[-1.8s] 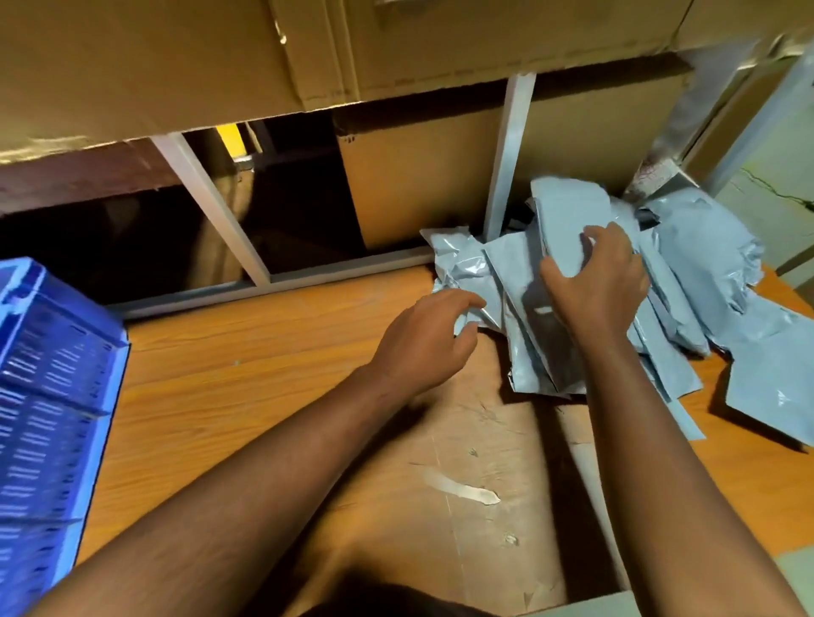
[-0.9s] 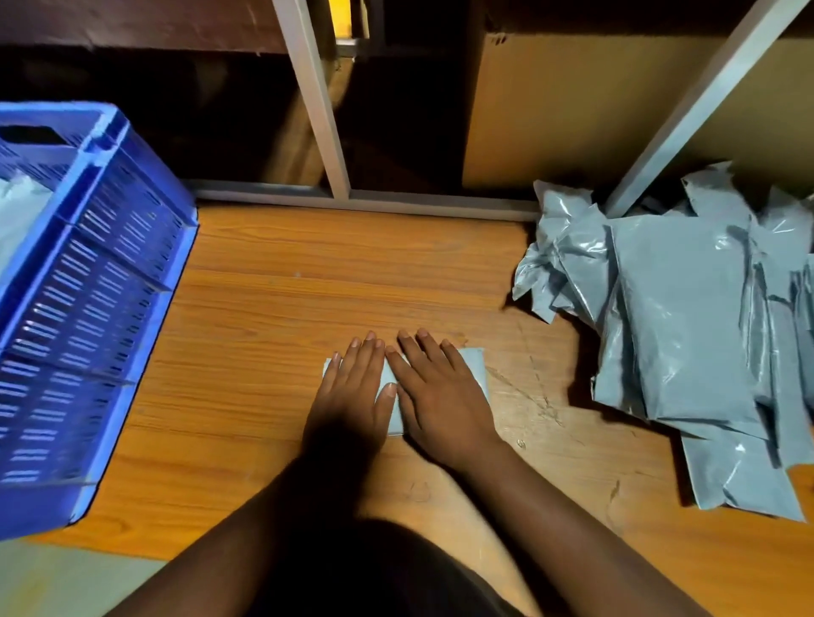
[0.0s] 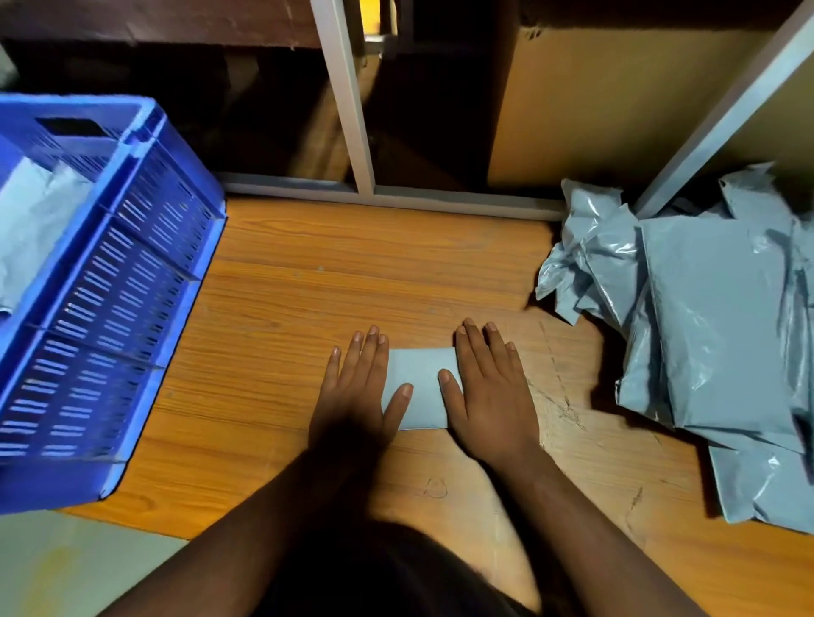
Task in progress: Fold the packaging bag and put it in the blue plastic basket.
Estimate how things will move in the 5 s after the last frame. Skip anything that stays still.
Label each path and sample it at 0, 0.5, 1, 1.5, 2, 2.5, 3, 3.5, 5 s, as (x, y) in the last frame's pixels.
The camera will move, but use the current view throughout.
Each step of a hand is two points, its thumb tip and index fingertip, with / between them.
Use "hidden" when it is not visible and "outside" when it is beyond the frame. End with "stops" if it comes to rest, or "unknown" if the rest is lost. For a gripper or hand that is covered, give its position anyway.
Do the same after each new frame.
grey plastic mailer bag: (418, 388) (417, 341) (424, 365) (424, 361) (432, 361) (439, 367) (431, 371) (431, 375) (413, 358)
left hand: (404, 384)/(379, 342) (375, 345)/(386, 324) (391, 379)/(396, 349) (421, 354)/(405, 319) (421, 363)/(390, 319) (418, 374)/(385, 317) (422, 368)/(418, 315) (428, 362)/(426, 327) (392, 343)/(386, 306)
right hand: (449, 371)/(462, 332) (467, 354)/(458, 321) (459, 370)/(443, 351) (435, 349)/(437, 312) (465, 357)/(483, 317) (472, 365)/(493, 325) (447, 368)/(452, 329) (451, 374)/(470, 324) (435, 367)/(448, 319)

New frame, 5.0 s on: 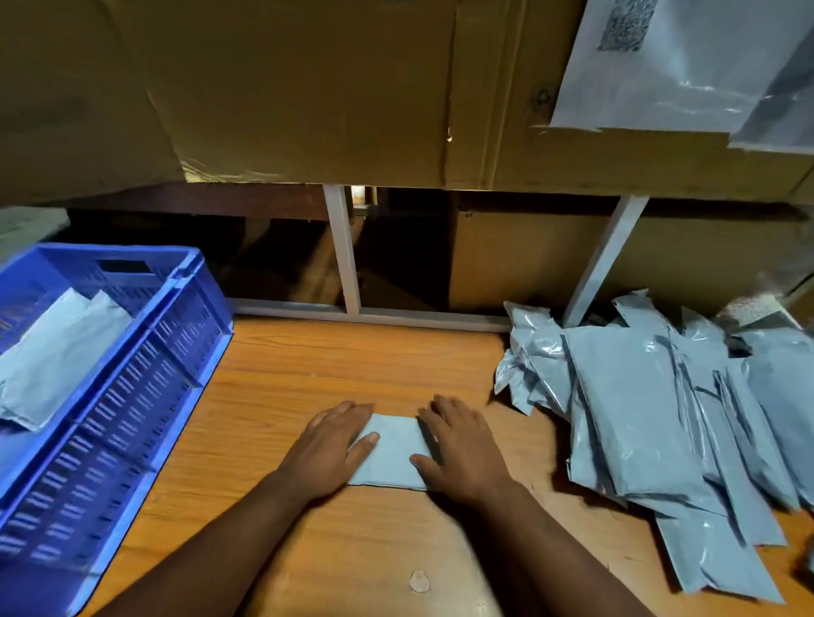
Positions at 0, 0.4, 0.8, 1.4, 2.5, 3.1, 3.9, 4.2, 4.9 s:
grey plastic mailer bag: (394, 450) (371, 466) (249, 372) outside (47, 354) (13, 342) hidden hidden hidden
grey plastic mailer bag with black stripe: (632, 411) (632, 411) (632, 411) (632, 411) (632, 411) (632, 411) (632, 411) (623, 401) (452, 414)
left hand: (376, 434)/(370, 405) (359, 444)/(355, 434) (223, 389)/(227, 376) outside (17, 429)/(6, 363) outside (360, 416)/(381, 400) (518, 445)/(531, 428) (420, 406)/(431, 388)
right hand: (414, 456)/(423, 414) (396, 462)/(392, 424) (283, 371)/(268, 349) outside/(16, 285) (26, 351)/(89, 343) (13, 340)/(41, 346) (413, 457)/(405, 446) (605, 429)/(654, 412) (473, 474)/(490, 408)

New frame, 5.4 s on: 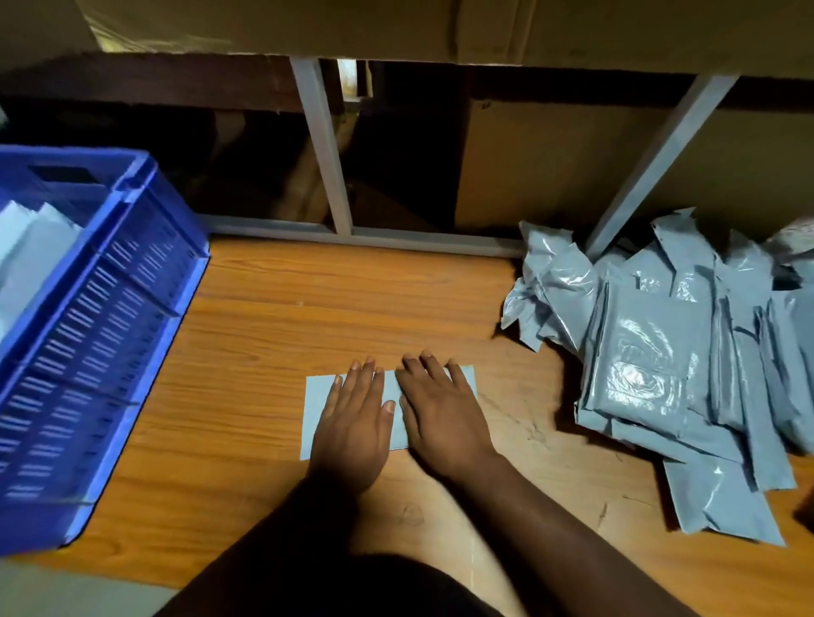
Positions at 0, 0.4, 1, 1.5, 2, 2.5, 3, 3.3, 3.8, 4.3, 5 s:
grey plastic mailer bag with black stripe: (392, 411) (388, 400) (388, 406) (384, 398) (393, 406) (402, 409) (394, 395) (410, 379) (405, 380) (404, 377) (411, 377)
left hand: (386, 402)/(377, 374) (381, 400)/(374, 363) (385, 407)/(366, 369) (373, 413)/(338, 367) (347, 404)/(322, 369) (380, 405)/(364, 363) (346, 363)/(358, 358) (352, 401)/(362, 396) (395, 382)/(400, 350) (398, 378)/(367, 334) (401, 381)/(380, 340)
right hand: (407, 397)/(403, 372) (399, 399)/(403, 361) (405, 402)/(415, 362) (412, 401)/(435, 353) (442, 397)/(465, 356) (433, 395)/(444, 354) (442, 381)/(438, 353) (459, 413)/(450, 399) (406, 373)/(408, 338) (413, 373)/(426, 335) (430, 375)/(449, 335)

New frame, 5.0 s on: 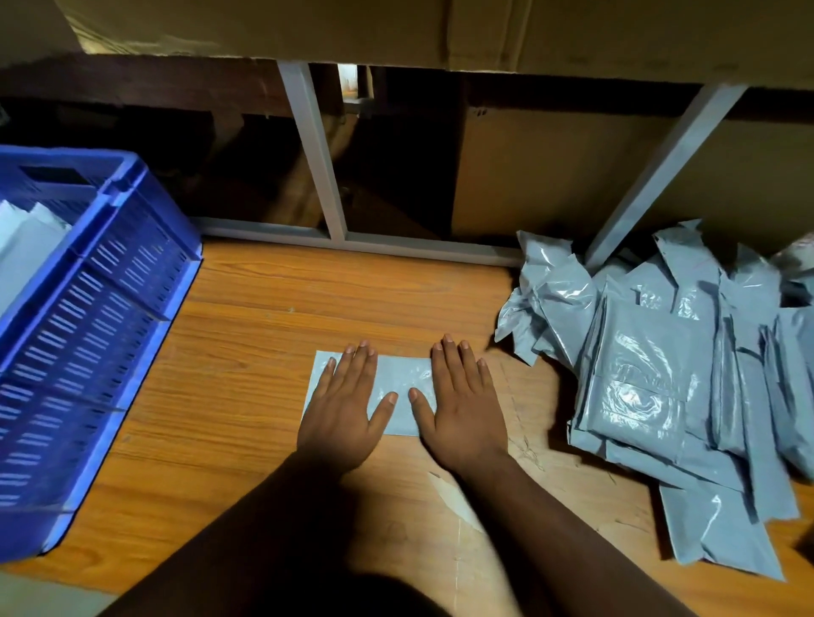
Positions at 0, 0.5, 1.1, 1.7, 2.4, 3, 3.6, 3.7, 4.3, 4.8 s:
grey plastic mailer bag with black stripe: (397, 393) (393, 393) (401, 393) (390, 393) (297, 359) outside outside outside (15, 299) outside
left hand: (390, 395)/(370, 351) (386, 393)/(375, 351) (383, 407)/(353, 358) (339, 374)/(326, 340) (199, 369)/(210, 364) outside outside outside outside outside
right hand: (419, 388)/(440, 347) (416, 398)/(422, 353) (432, 411)/(459, 364) (444, 399)/(465, 357) (356, 379)/(348, 356) outside outside/(13, 277) outside outside/(44, 247) outside

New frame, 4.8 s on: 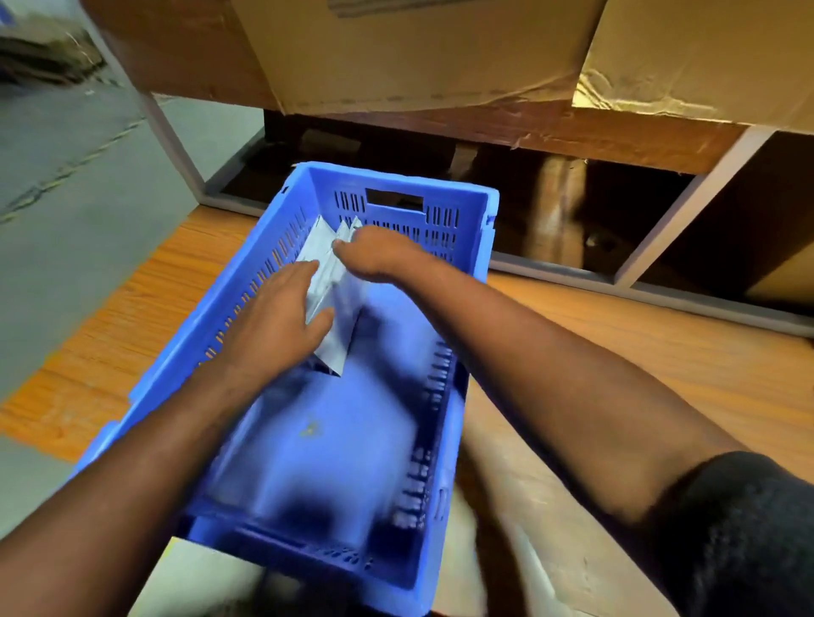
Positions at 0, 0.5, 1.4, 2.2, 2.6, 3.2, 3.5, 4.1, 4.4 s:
grey plastic mailer bag with black stripe: (341, 303) (330, 290) stops
small glossy grey mailer bag: outside outside outside (701, 496) (689, 488) (699, 491) (694, 490) (703, 493) (704, 494)
left hand: (331, 313)/(311, 267) (743, 329)/(739, 290) outside (711, 479)/(679, 436) (683, 474)/(661, 432) (701, 479)/(679, 434) (688, 488)/(670, 444) (693, 492)/(669, 444) (680, 495)/(662, 443)
right hand: (338, 230)/(351, 243) (807, 361)/(791, 344) outside (707, 470)/(681, 435) (704, 469)/(695, 431) (716, 486)/(704, 447) (711, 493)/(705, 450) (729, 496)/(732, 453) (735, 501)/(743, 459)

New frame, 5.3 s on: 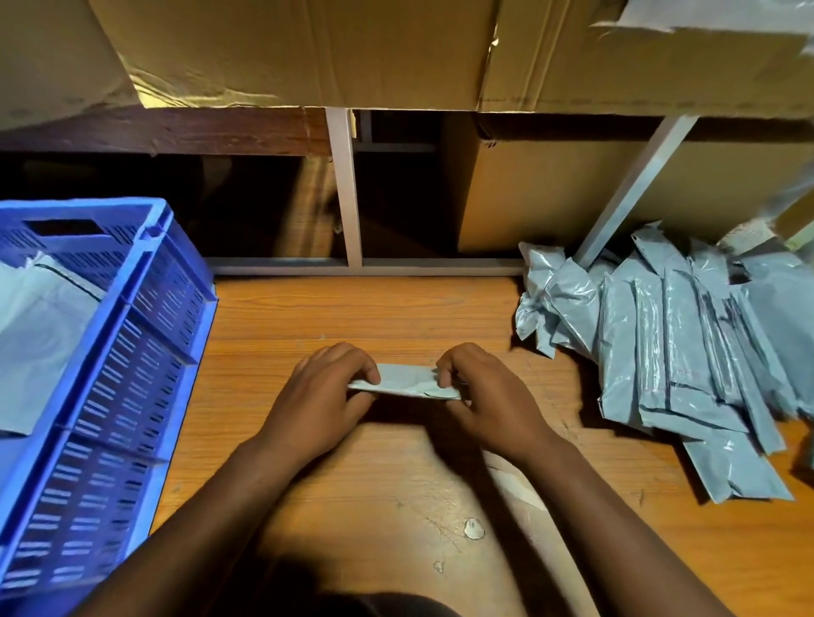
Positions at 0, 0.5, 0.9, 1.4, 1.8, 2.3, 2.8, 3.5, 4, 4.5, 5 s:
small glossy grey mailer bag: (406, 382) (400, 409) (402, 402) (403, 409) (409, 409) (407, 411) (405, 411) (401, 413) (401, 414) (405, 418) (377, 404)
left hand: (369, 394)/(373, 379) (393, 403)/(389, 369) (394, 404)/(391, 377) (392, 415)/(368, 378) (390, 417)/(361, 378) (402, 414)/(398, 380) (395, 398)/(376, 364) (384, 424)/(383, 399) (390, 407)/(379, 371) (402, 408)/(383, 379) (369, 412)/(360, 403)
right hand: (450, 401)/(446, 384) (413, 401)/(409, 370) (406, 406)/(406, 371) (424, 404)/(435, 367) (439, 409)/(458, 370) (415, 411)/(410, 378) (425, 404)/(435, 362) (421, 420)/(418, 400) (413, 412)/(420, 374) (424, 407)/(429, 373) (409, 406)/(403, 389)

